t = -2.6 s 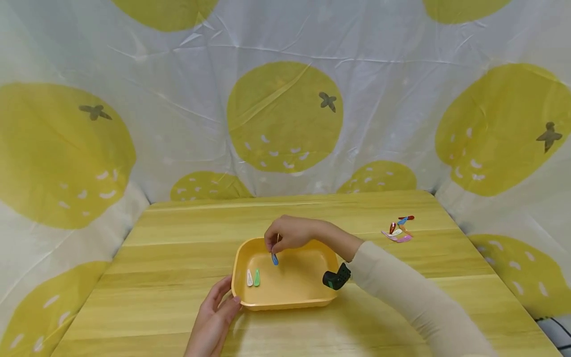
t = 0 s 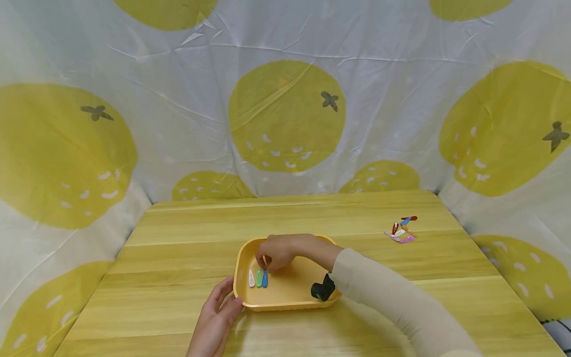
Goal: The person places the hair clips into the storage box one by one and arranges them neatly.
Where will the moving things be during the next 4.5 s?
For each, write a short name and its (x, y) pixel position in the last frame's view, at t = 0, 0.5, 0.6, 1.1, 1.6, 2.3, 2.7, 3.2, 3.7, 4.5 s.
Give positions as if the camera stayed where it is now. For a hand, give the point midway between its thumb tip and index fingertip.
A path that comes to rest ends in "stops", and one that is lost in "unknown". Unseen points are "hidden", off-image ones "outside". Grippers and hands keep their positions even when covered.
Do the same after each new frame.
right hand: (261, 271) (264, 263) (267, 262) (280, 252) (299, 241) (325, 223) (346, 212) (370, 204) (397, 204) (406, 219)

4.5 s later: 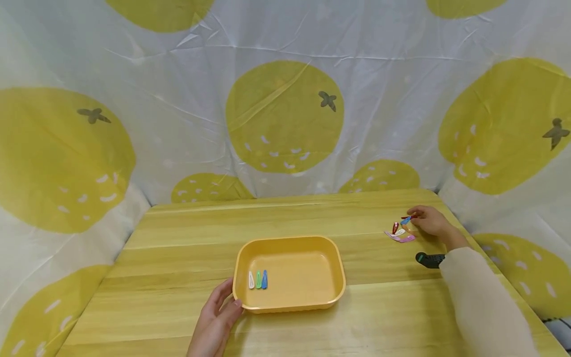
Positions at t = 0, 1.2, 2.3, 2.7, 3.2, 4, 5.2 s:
red hair clip: (409, 216) (409, 209) (364, 215) (351, 215) (331, 223) (298, 243) (276, 278)
right hand: (406, 218) (406, 209) (357, 213) (343, 216) (325, 222) (291, 239) (268, 271)

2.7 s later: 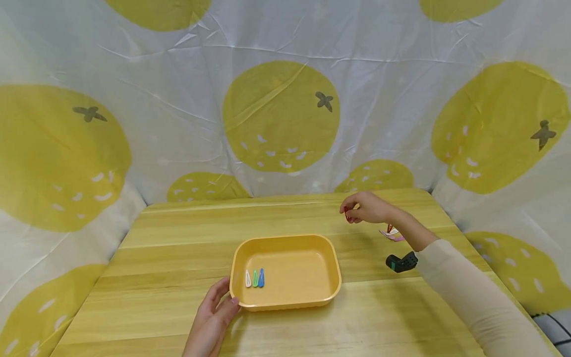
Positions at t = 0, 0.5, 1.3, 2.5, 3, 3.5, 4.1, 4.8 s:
red hair clip: (347, 214) (328, 222) (295, 242) (273, 277) (269, 280) stops
right hand: (339, 215) (322, 221) (288, 237) (266, 270) (261, 275) (261, 274) (259, 275) (263, 267)

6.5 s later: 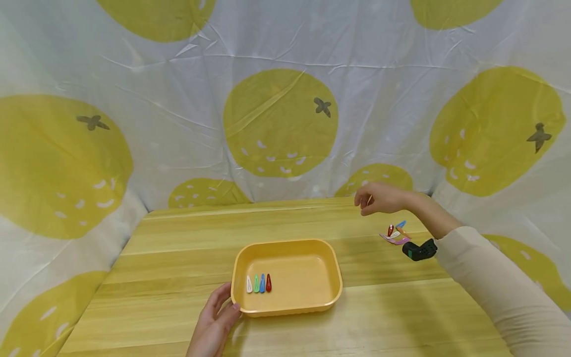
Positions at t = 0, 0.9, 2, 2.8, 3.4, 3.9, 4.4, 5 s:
blue hair clip: (401, 225) (399, 224) (398, 222) (384, 212) (368, 210) (354, 213) (345, 216) (333, 225)
right hand: (354, 211) (396, 227) (396, 224) (380, 212) (362, 208) (349, 212) (339, 215) (327, 223)

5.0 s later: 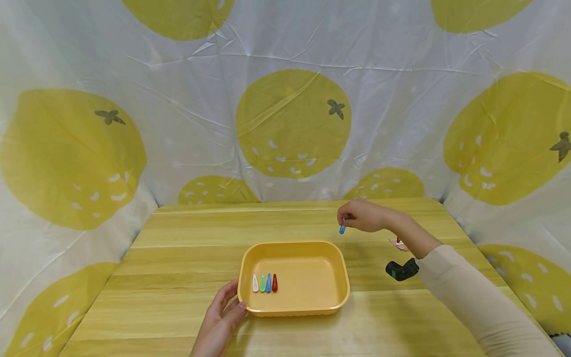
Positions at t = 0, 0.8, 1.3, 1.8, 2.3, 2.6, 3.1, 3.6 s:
blue hair clip: (343, 228) (326, 236) (314, 242) (301, 250) (283, 263) (279, 274) (284, 283) (282, 285)
right hand: (337, 226) (319, 235) (308, 241) (294, 248) (278, 260) (274, 270) (275, 279) (275, 279)

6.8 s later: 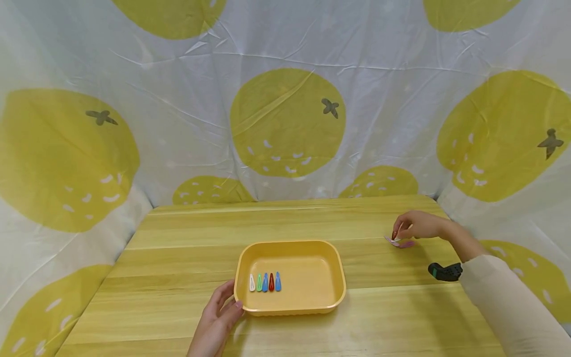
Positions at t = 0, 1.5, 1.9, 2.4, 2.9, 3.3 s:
pink hair clip: (407, 245) (403, 241) (396, 235) (381, 232) (362, 236) (348, 239)
right hand: (392, 235) (400, 248) (392, 237) (373, 233) (356, 234) (343, 234)

